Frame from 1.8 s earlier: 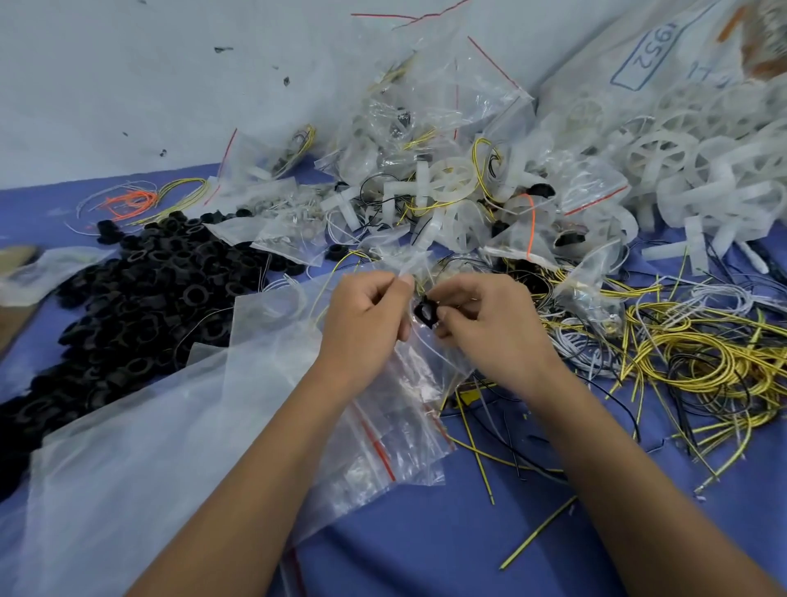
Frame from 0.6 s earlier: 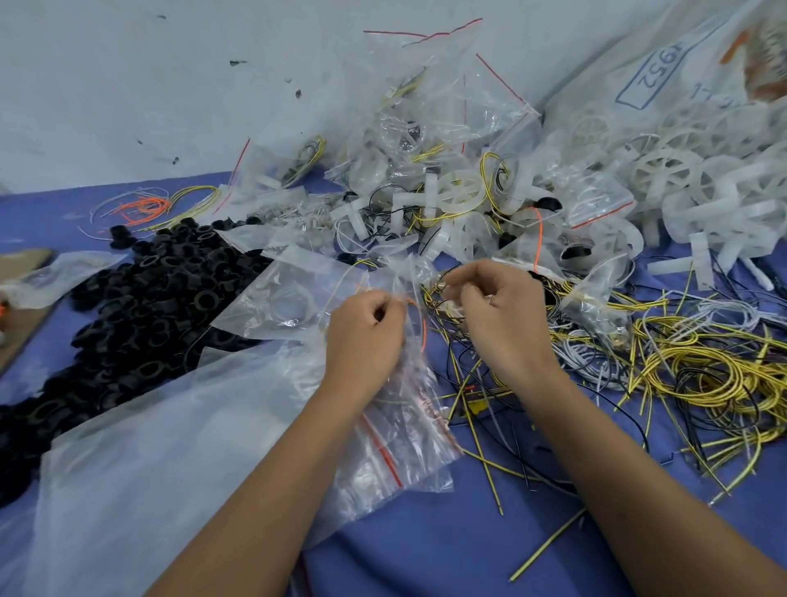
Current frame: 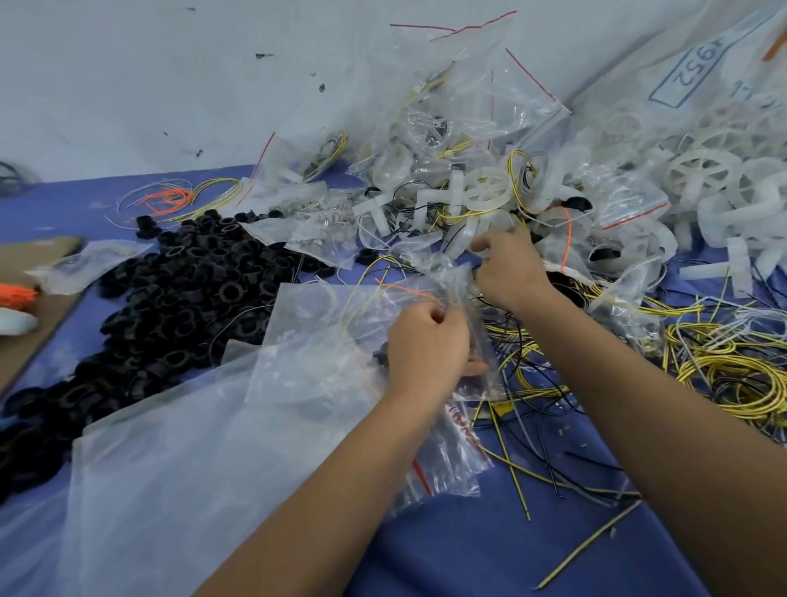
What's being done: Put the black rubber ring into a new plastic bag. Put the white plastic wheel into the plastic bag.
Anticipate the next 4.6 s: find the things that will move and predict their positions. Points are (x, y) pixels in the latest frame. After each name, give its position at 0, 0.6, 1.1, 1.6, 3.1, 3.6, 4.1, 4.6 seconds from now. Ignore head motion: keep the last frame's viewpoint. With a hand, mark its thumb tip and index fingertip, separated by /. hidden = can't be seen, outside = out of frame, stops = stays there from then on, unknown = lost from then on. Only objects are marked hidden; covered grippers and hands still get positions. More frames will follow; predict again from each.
clear zip bag: (366, 342) (326, 341) (323, 336) (342, 326) (350, 294) (367, 300) (380, 314) (353, 332)
black rubber ring: (381, 357) (346, 349) (342, 347) hidden (375, 316) (367, 326) (358, 337) (333, 360)
white plastic wheel: (493, 229) (502, 231) (541, 271) (462, 281) (387, 273) (347, 312) (342, 326) (325, 343)
left hand: (450, 312)/(456, 335) (430, 293)/(416, 322) (418, 316)/(412, 335) (418, 291)/(419, 317) (453, 278)/(460, 293) (461, 273)/(469, 288) (465, 289)/(478, 300) (416, 295)/(420, 312)
right hand: (489, 269)/(478, 249) (488, 269)/(467, 247) (543, 267)/(557, 243) (461, 290)/(475, 279) (447, 296)/(436, 286) (448, 301)/(446, 318) (440, 343)/(419, 342) (483, 279)/(473, 281)

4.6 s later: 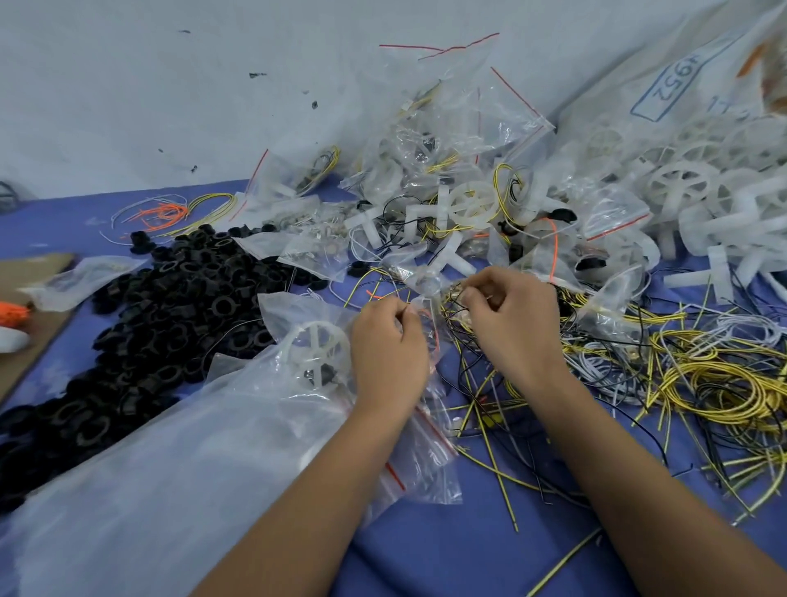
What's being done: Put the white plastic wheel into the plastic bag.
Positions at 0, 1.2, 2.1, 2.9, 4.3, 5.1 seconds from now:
clear zip bag: (344, 345) (343, 346) (375, 338) (371, 338) (320, 359) (321, 354)
black rubber ring: (325, 373) (331, 376) (349, 375) (336, 374) (285, 388) (288, 388)
white plastic wheel: (316, 356) (318, 364) (336, 361) (316, 362) (264, 378) (265, 377)
white plastic wheel: (449, 256) (444, 298) hidden (342, 338) (287, 339) (296, 335)
left hand: (406, 307)/(410, 323) (401, 287)/(409, 313) (483, 299)/(473, 321) (471, 304)/(464, 322) (353, 296)/(360, 317) (371, 298)/(379, 322)
right hand: (471, 290)/(461, 293) (481, 286)/(469, 291) (446, 334)/(457, 355) (450, 300)/(418, 322) (521, 303)/(519, 292) (464, 320)/(477, 323)

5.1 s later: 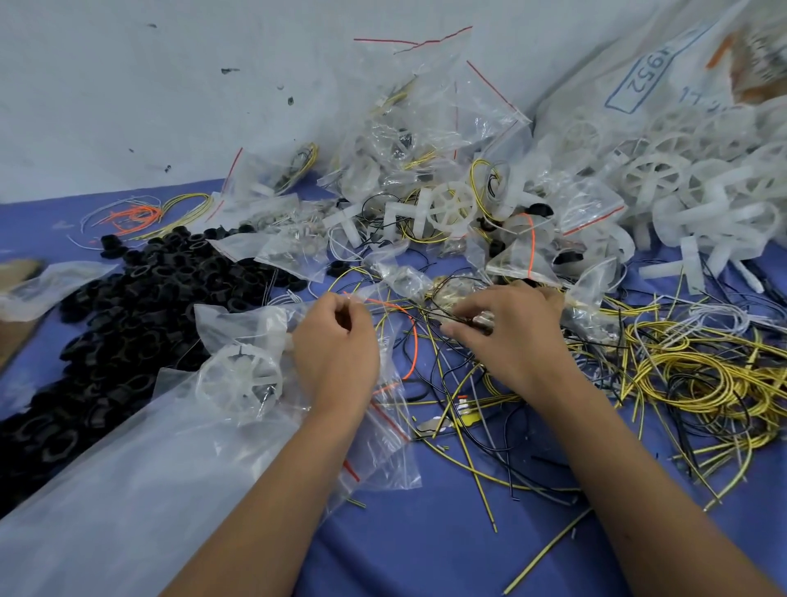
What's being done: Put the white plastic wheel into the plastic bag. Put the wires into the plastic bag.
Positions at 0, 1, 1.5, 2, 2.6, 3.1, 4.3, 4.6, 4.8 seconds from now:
clear zip bag: (298, 357) (418, 368) (416, 376) (413, 376) (410, 374) (384, 378) stops
black rubber ring: (264, 393) (371, 406) (374, 407) (378, 408) (378, 415) (345, 417) stops
white plastic wheel: (240, 383) (354, 391) (356, 394) (359, 396) (356, 404) (325, 410) stops
white plastic wheel: (268, 338) (391, 347) (394, 346) (394, 349) (394, 355) (333, 357) (337, 356) stops
coiled yellow wire: (676, 357) (683, 367) (691, 357) (597, 323) (471, 342) (381, 356) (387, 349) stops
left hand: (348, 298)/(357, 322) (513, 308)/(508, 345) (505, 336)/(506, 370) (485, 324)/(496, 358) (514, 325)/(511, 347) (499, 322)/(501, 340) (543, 329)/(534, 346) (690, 368)/(668, 360) (699, 395)/(664, 371)
right hand: (442, 317)/(456, 319) (701, 365)/(691, 344) (706, 333)/(703, 326) (616, 298)/(625, 294) (503, 354)/(500, 356) (465, 354)/(461, 370) (559, 331)/(561, 350) (704, 357)/(697, 352) (688, 401)/(695, 373)

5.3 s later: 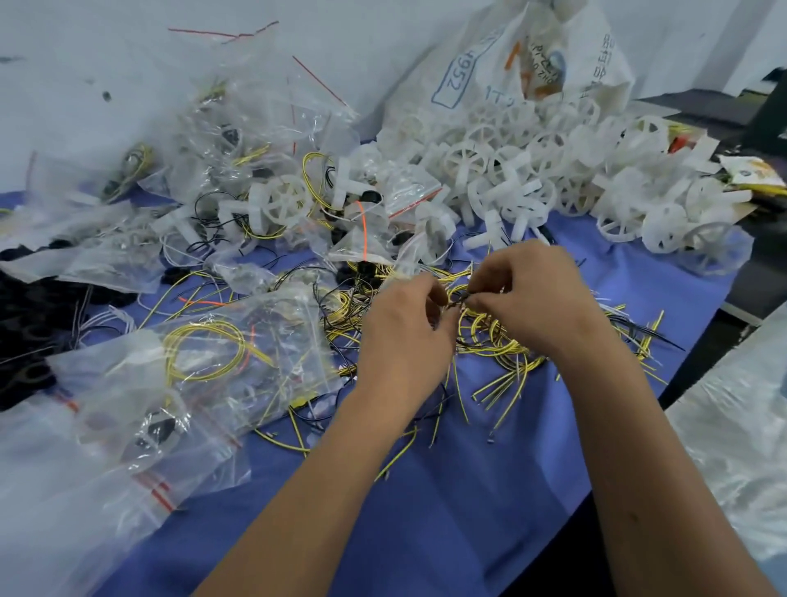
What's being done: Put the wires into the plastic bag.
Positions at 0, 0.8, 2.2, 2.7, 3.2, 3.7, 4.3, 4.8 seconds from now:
clear zip bag: (200, 372) (183, 387) (165, 382) (171, 382) (191, 373) (214, 378) (223, 375) (220, 376)
black rubber ring: (159, 428) (154, 434) (137, 437) hidden hidden hidden hidden hidden
white plastic wheel: (128, 422) (130, 426) (108, 433) (104, 437) (123, 427) (145, 420) stops
white plastic wheel: (141, 364) (130, 371) (107, 373) (99, 375) (126, 365) (151, 358) hidden hidden
coiled yellow wire: (207, 350) (194, 355) (173, 361) (175, 374) (192, 376) (218, 372) stops
coiled black wire: (453, 299) (310, 289) (210, 358) (207, 382) (206, 389) (232, 382) stops
coiled white wire: (511, 279) (511, 279) (511, 279) (511, 279) (511, 279) (501, 272) (494, 275) (482, 261)
left hand: (457, 306)/(446, 306) (320, 325)/(288, 345) (281, 311)/(281, 329) (287, 311)/(291, 325) (302, 309)/(299, 322) (412, 324)/(405, 335) stops
right hand: (469, 302)/(469, 297) (328, 272)/(327, 273) (284, 345)/(287, 344) (283, 284)/(226, 315) (315, 286)/(308, 301) (513, 264)/(503, 256) (517, 267)/(512, 258) (493, 266)/(496, 260)

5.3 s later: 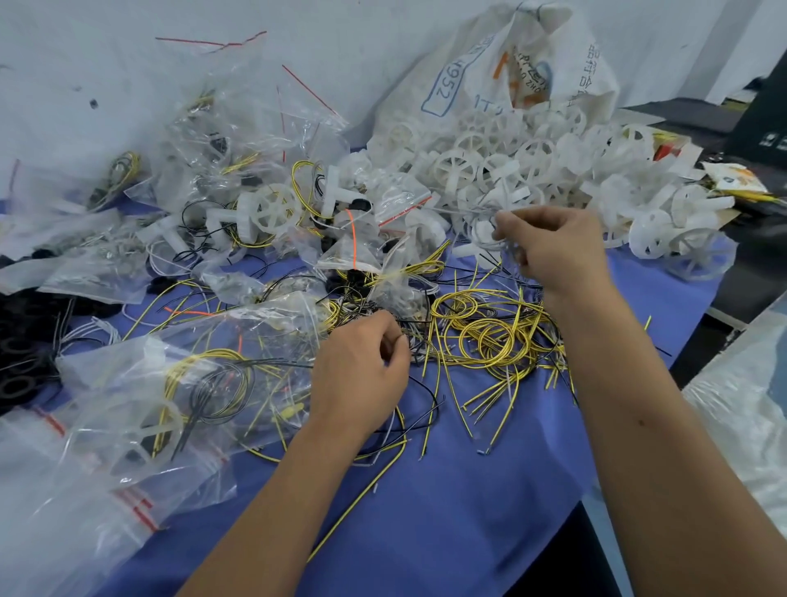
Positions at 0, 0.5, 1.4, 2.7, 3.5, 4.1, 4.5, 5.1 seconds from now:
clear zip bag: (204, 388) (199, 388) (151, 406) (121, 402) (121, 403) (132, 397) (125, 402) (162, 397)
white plastic wheel: (125, 437) (121, 433) (81, 457) (71, 454) (49, 463) (67, 451) (51, 461) (94, 446)
white plastic wheel: hidden hidden (93, 390) (67, 394) (62, 388) (67, 384) (50, 397) (95, 384)
coiled yellow wire: (205, 384) (203, 384) (120, 437) (103, 436) (104, 418) (98, 440) (92, 432) (130, 435)
coiled white wire: (486, 231) (486, 199) (258, 311) (244, 346) (239, 378) (203, 356) (86, 413) hidden
left hand: (399, 335)/(397, 348) (371, 316)/(368, 329) (216, 342)/(210, 364) (146, 317)/(161, 329) (197, 311)/(207, 319) (153, 315)/(175, 327) (218, 315)/(228, 322) (205, 317)/(219, 330)
right hand: (500, 218)/(500, 228) (502, 202)/(503, 219) (291, 283)/(304, 304) (275, 321)/(293, 333) (244, 369)/(233, 365) (237, 352)/(234, 338) (221, 369)/(192, 382) (249, 362)/(238, 365)

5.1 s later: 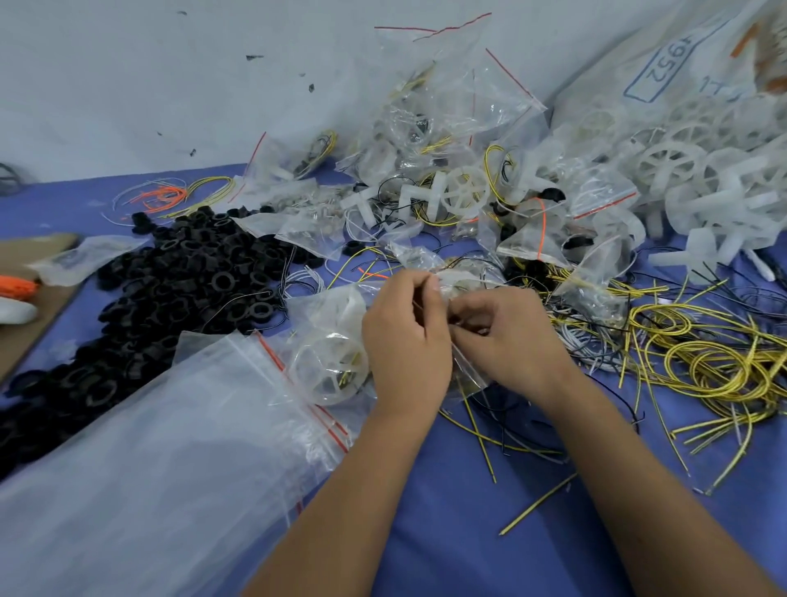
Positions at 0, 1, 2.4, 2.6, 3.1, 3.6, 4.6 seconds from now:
white plastic wheel: (328, 368) (324, 368) (315, 373) (315, 373) (314, 375) (313, 374) (306, 377)
white plastic wheel: (334, 318) (325, 313) (307, 324) stops
coiled yellow wire: (353, 367) (350, 365) (343, 368) (369, 363) (358, 362) (345, 370) (346, 378)
coiled white wire: hidden (377, 345) hidden (376, 339) (368, 344) (365, 344) (359, 346)
small clear packet of metal hardware: (593, 289) (593, 289) (593, 289) (593, 289) (592, 272) (543, 257) (513, 283)
left hand: (425, 279)/(432, 293) (472, 285)/(472, 295) (444, 289)/(427, 285) (476, 321)/(471, 304) (458, 323)/(461, 318) (433, 318)/(424, 299) (488, 332)/(443, 330)
right hand: (445, 328)/(437, 329) (440, 313)/(435, 322) (489, 278)/(492, 294) (486, 279)/(479, 300) (552, 303)/(566, 284) (541, 259)/(575, 220) (523, 263)/(529, 264)

